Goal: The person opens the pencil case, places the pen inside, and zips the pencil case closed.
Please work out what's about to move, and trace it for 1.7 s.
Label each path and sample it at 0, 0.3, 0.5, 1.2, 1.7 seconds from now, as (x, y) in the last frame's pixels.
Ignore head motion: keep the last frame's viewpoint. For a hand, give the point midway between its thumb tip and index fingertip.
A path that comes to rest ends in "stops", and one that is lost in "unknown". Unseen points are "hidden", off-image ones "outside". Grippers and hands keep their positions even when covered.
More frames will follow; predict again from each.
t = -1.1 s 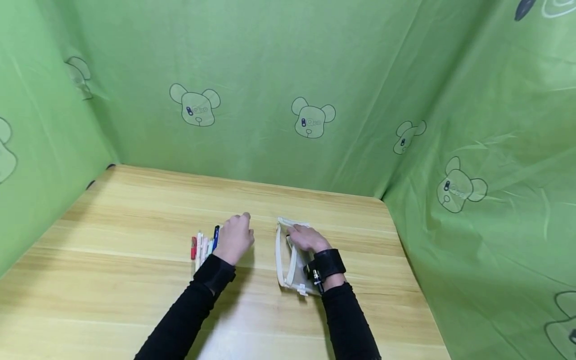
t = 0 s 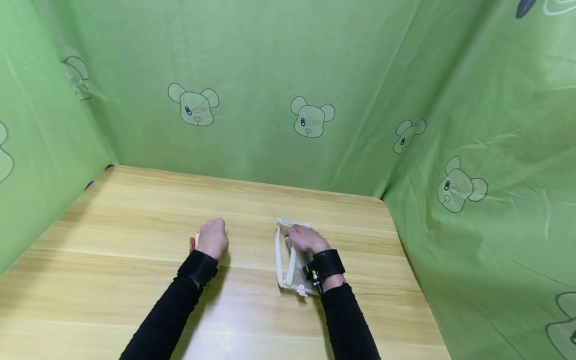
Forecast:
white translucent pen: hidden hidden hidden (234, 238) (248, 246)
left hand: (224, 237) (225, 239) (225, 240) (237, 238) (253, 234)

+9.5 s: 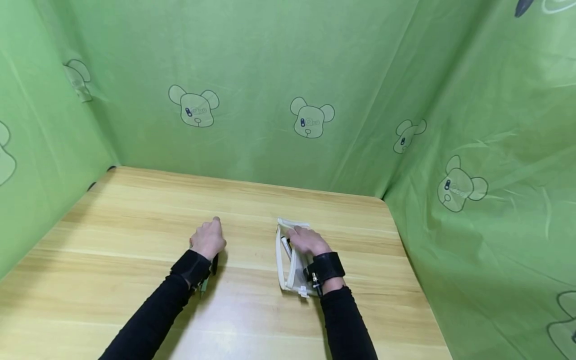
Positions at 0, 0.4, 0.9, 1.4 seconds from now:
blue and black pen: (215, 261) (217, 258) (220, 254) (221, 238)

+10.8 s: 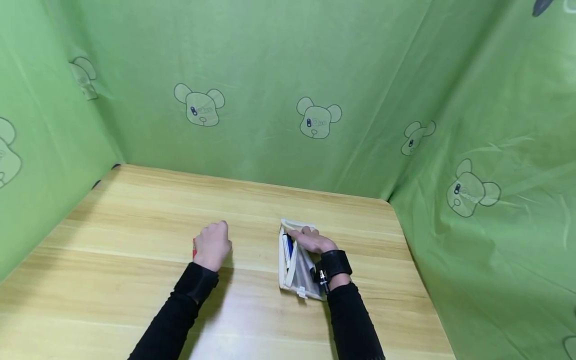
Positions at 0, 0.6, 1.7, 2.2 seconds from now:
left hand: (225, 241) (213, 247) (218, 253) (224, 256)

